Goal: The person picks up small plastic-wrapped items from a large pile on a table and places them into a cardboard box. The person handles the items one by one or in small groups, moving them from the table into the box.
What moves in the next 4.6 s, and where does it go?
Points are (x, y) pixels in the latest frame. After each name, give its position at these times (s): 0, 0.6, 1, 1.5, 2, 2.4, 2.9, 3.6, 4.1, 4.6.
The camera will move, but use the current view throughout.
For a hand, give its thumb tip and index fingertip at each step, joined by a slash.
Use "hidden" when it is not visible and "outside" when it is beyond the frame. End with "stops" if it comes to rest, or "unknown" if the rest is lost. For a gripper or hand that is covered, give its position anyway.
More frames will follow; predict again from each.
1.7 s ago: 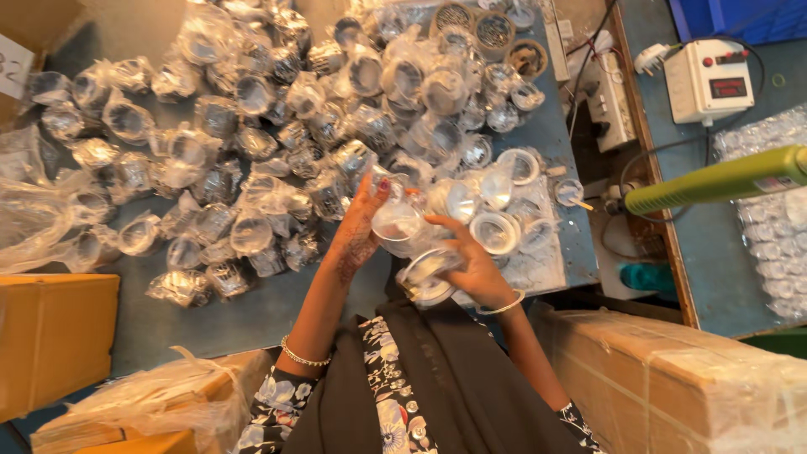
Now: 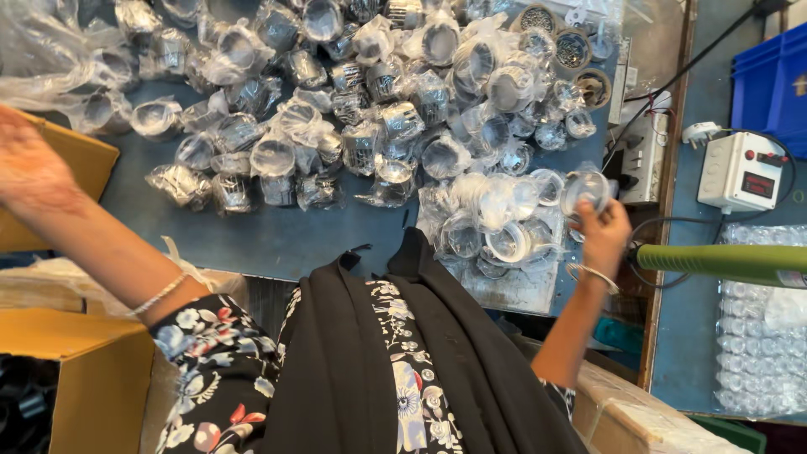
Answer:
white-rimmed metal ring: (584, 197) (555, 189) hidden hidden hidden hidden hidden hidden hidden hidden
bunch of plastic-wrapped reflectors: hidden hidden outside (235, 39) (269, 63) (290, 47) (276, 33) (292, 78) (305, 82) (308, 87)
left hand: outside (176, 24)/(168, 14) outside (241, 34)/(228, 16) (270, 68)/(258, 52) (281, 32)/(278, 14) (280, 39)/(278, 23) (293, 87)/(270, 75) (298, 81)/(287, 69) (303, 89)/(289, 77)
right hand: (581, 202)/(587, 198) (561, 197)/(566, 181) (500, 124)/(501, 112) outside (349, 7)/outside outside outside outside outside outside

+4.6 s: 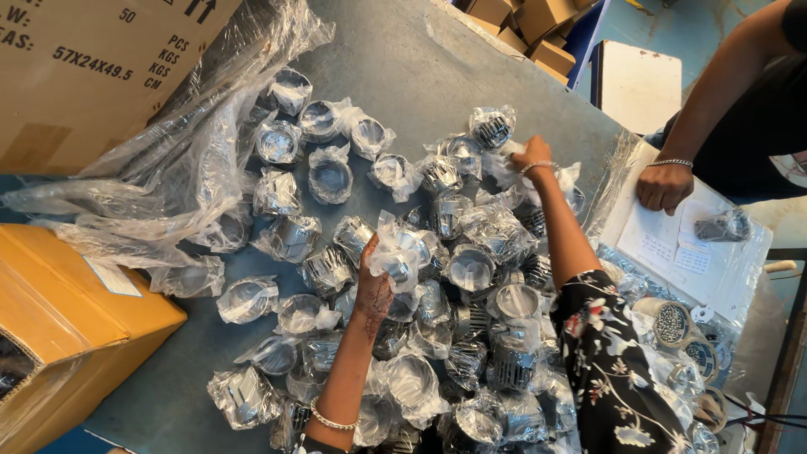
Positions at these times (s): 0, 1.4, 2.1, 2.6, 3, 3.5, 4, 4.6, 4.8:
bunch of plastic-wrapped reflectors: (400, 253) (423, 251) (407, 240) (414, 254) (417, 284) (407, 269) (384, 264) (441, 256) (463, 340)
plastic-wrapped reflector: (506, 163) (511, 161) (423, 231) hidden hidden hidden hidden hidden hidden
white-rimmed metal ring: hidden hidden hidden hidden hidden (476, 180) (473, 184) (527, 263) (524, 339)
left hand: (395, 259)/(383, 232) (411, 243)/(422, 219) (371, 248)/(392, 236) (387, 268)/(384, 231) (399, 298)/(380, 210) (387, 276)/(375, 212) (362, 268)/(359, 212) (424, 274)/(403, 219) (450, 334)/(473, 295)
right hand: (506, 147)/(525, 138) (509, 159)/(518, 149) (469, 154)/(440, 127) (476, 182)/(484, 164) (471, 178)/(469, 168) (463, 182)/(474, 160) (466, 181)/(469, 158) (551, 243)/(530, 210) (543, 312)/(524, 285)

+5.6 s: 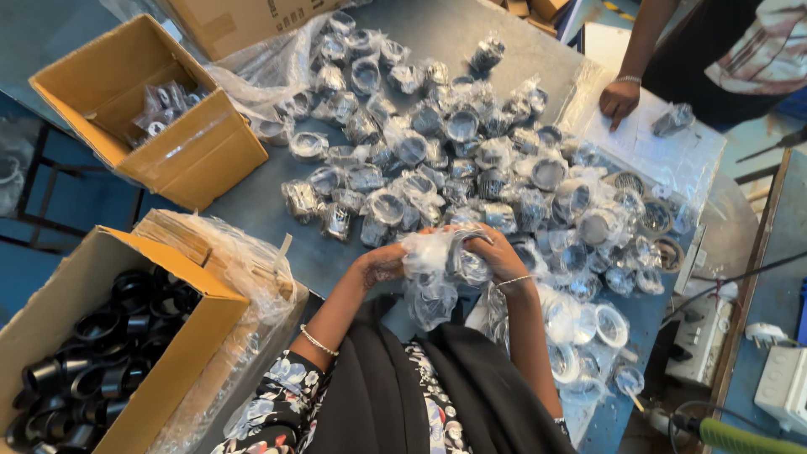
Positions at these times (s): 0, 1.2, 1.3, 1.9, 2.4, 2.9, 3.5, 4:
bunch of plastic-wrapped reflectors: (430, 274) (434, 302) (426, 300) (403, 291) (420, 302) (439, 284) (260, 250) (330, 279)
white-rimmed metal ring: (469, 256) (486, 293) (486, 295) (646, 342) (609, 315) (619, 316) stops
plastic-wrapped reflector: hidden hidden hidden hidden hidden hidden (264, 129) (308, 237)
left hand: (431, 251)/(441, 241) (413, 285)/(436, 293) (412, 286)/(434, 293) (390, 282)/(410, 281) (405, 294)/(425, 292) (412, 278)/(433, 265) (224, 283)/(240, 238) (312, 285)/(307, 240)
right hand: (468, 246)/(452, 229) (461, 312)/(489, 287) (469, 311)/(485, 289) (629, 347)/(640, 343) (588, 332)/(596, 314) (475, 297)/(477, 267) (264, 138)/(263, 129) (325, 233)/(309, 229)

